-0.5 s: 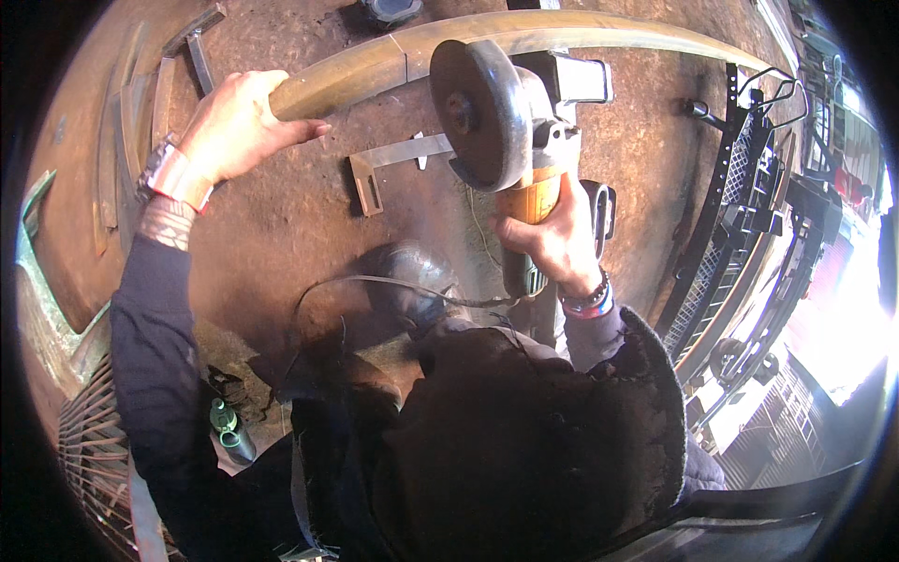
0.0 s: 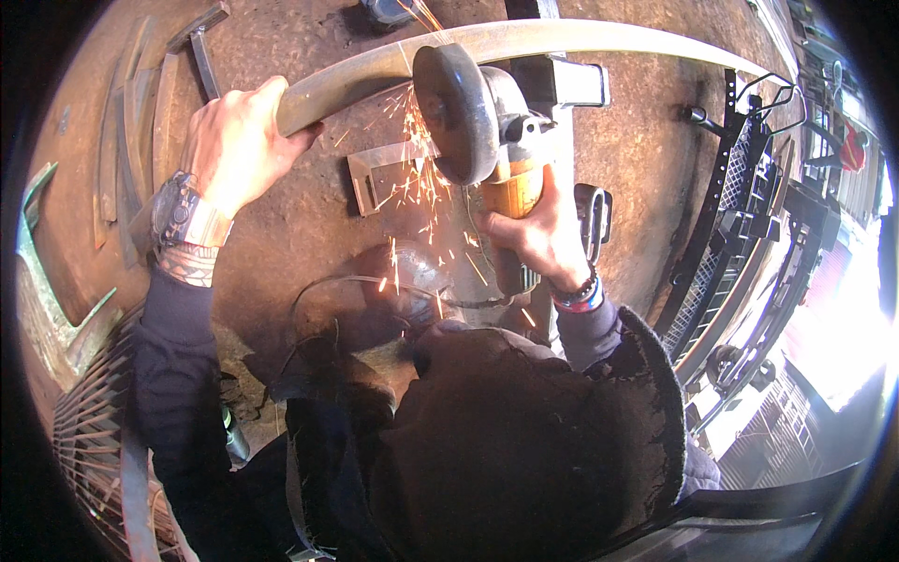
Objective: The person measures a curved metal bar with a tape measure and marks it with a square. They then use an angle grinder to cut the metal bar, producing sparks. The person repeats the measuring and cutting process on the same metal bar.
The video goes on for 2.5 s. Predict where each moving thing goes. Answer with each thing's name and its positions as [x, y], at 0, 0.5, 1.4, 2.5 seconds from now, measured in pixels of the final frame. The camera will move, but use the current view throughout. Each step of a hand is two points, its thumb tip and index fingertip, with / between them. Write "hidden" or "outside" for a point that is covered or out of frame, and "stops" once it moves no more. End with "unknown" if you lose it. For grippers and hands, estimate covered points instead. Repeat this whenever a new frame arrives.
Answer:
orange angle grinder: [501, 143] [508, 149] [516, 132] [511, 148]
left hand: [314, 124]/[276, 109] [304, 134]/[276, 112] stops

